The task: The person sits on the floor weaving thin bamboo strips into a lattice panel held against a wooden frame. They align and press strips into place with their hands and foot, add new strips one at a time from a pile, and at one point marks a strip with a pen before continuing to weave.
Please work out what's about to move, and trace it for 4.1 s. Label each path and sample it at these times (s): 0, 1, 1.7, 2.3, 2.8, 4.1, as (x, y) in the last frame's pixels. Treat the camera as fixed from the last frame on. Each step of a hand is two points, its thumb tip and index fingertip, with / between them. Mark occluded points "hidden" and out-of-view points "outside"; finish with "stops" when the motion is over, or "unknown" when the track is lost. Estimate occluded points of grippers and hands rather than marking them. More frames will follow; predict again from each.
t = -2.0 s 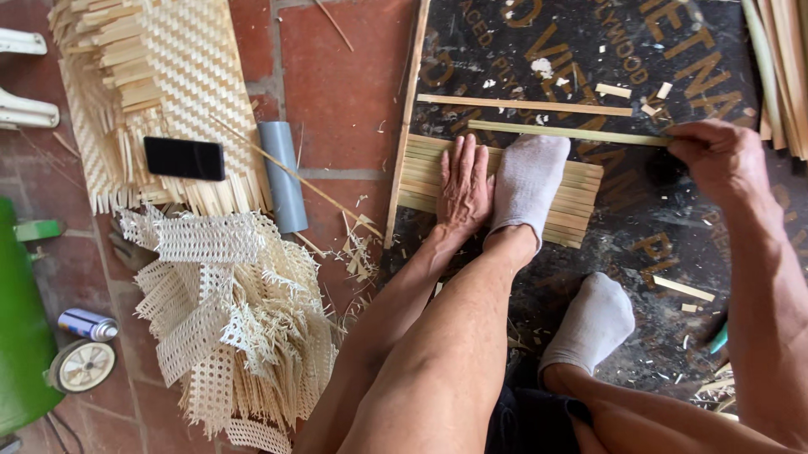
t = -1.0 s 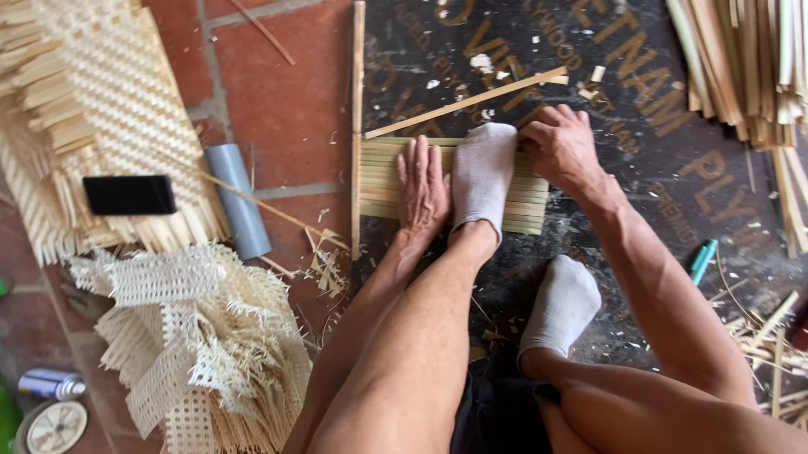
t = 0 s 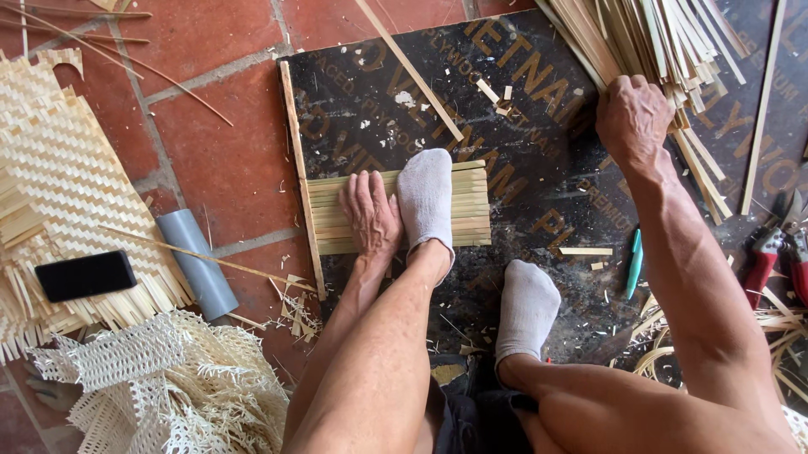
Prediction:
pale green bamboo strip: hidden (425, 137) (400, 159) (402, 158) (397, 160) (402, 167)
left hand: (394, 197)/(373, 174) (394, 181)/(382, 162) (393, 190)/(369, 165) stops
right hand: (597, 81)/(612, 87) (505, 130)/(498, 126) (468, 144)/(460, 143) (469, 141)/(464, 139) (464, 147)/(459, 142) (623, 105)/(619, 105)

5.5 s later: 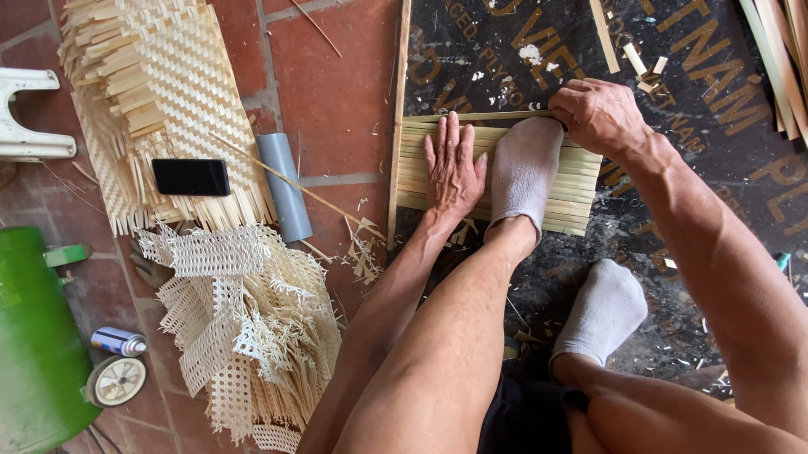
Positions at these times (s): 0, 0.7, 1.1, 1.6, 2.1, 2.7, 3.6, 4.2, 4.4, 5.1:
tan bamboo strip: (603, 35) (603, 35) (603, 35) (603, 35) (603, 35) (603, 35) (605, 7) (518, 108) (504, 109) (500, 111)
pale green bamboo strip: hidden hidden hidden hidden (550, 73) (495, 112) (497, 118) hidden hidden hidden
right hand: (552, 107)/(550, 106) (549, 104)/(549, 107) (571, 119)/(575, 118) (753, 63)/(797, 52) (650, 111)/(644, 100) (552, 105)/(541, 103) (603, 63)/(616, 32) (620, 103)/(612, 101) (599, 107)/(592, 106) (594, 106)/(598, 104)

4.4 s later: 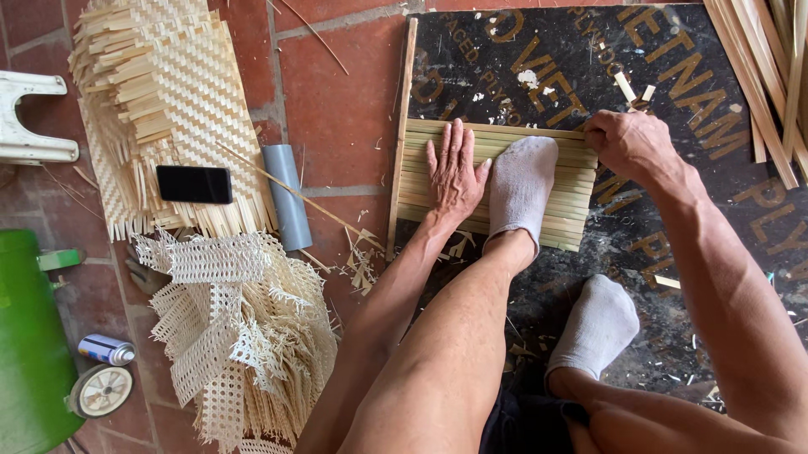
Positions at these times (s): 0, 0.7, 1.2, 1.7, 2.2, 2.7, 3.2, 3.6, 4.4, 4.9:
long flat bamboo strip: outside outside outside outside outside outside outside outside (573, 171) (585, 171)
left hand: (488, 161)/(466, 126) (486, 161)/(465, 127) (479, 161)/(458, 127) (524, 153)/(522, 125) (547, 157)/(561, 131) (540, 154)/(552, 133) (537, 150)/(550, 132) (537, 151)/(549, 130) (544, 174)/(552, 142) (546, 176)/(558, 139)
right hand: (592, 130)/(585, 129) (587, 129)/(591, 128) (560, 166)/(571, 130) (559, 169)/(576, 130) (557, 168)/(570, 130) outside outside outside (520, 271)/(538, 256) (530, 268)/(540, 254)

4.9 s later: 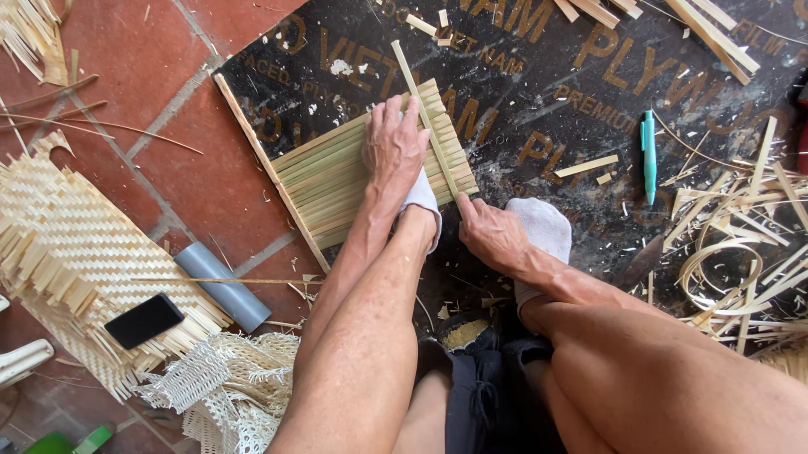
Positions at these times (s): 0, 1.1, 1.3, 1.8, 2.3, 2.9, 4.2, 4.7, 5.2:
teal pen: (649, 156) (649, 156) (649, 156) (649, 156) (649, 156) (649, 156) (465, 87) (449, 107) (501, 188)
left hand: (428, 135)/(414, 97) (434, 156)/(415, 97) (436, 158)/(415, 96) (437, 163)/(417, 95) (438, 165)/(416, 94) (440, 166)/(416, 94) (438, 154)/(423, 98) (427, 138)/(421, 97) (442, 157)/(421, 93)
right hand: (465, 222)/(466, 204) (470, 235)/(481, 229) (471, 235)/(482, 228) (472, 236)/(482, 229) (472, 236)/(483, 230) (514, 203)/(519, 191) (441, 84)/(440, 78) (427, 103)/(429, 85) (481, 190)/(481, 185)

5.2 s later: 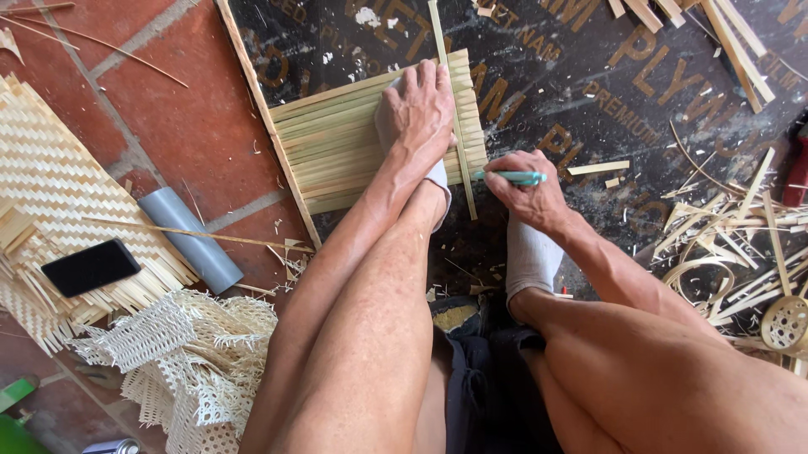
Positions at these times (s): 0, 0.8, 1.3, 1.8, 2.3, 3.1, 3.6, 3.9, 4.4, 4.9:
long flat bamboo strip: (453, 110) (454, 110) (454, 110) (458, 83) (614, 141) stops
teal pen: (511, 177) (481, 48) (498, 172) (468, 167) (647, 211) (614, 220) stops
bunch of green bamboo strips: (379, 135) (379, 135) (379, 135) (379, 135) (379, 135) (379, 135) (384, 135) (375, 138) (372, 159) outside
left hand: (448, 138)/(440, 66) (441, 123)/(440, 75) (447, 130)/(440, 68) (454, 124)/(436, 71) (379, 185)/(355, 164) (398, 193)/(373, 174) (382, 213)/(357, 197) (377, 217)/(360, 197) (372, 222)/(356, 202) (365, 224)/(352, 206)
right hand: (487, 176)/(487, 172) (442, 42)/(444, 35) (469, 161)/(474, 155) (471, 182)/(490, 186) (634, 219)/(656, 222) (452, 132)/(426, 68) (466, 177)/(419, 85) (445, 113)/(420, 85) (430, 149)/(435, 138) outside

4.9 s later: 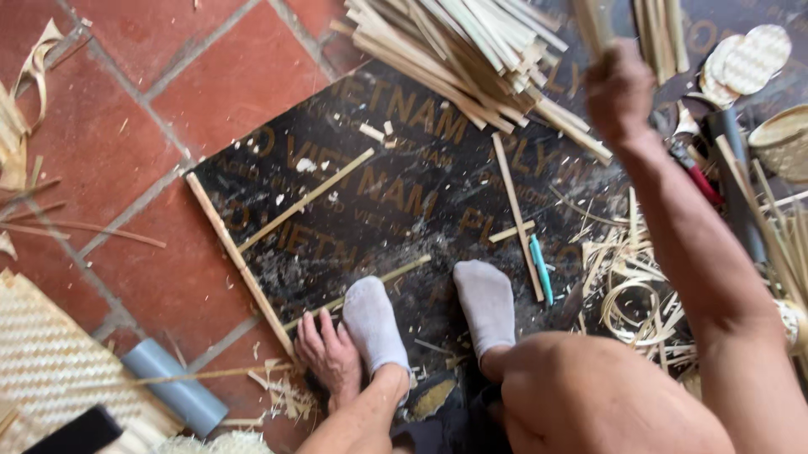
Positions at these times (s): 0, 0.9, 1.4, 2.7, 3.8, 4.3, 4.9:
right hand: (596, 49)/(597, 62) (505, 132)/(513, 122) unknown

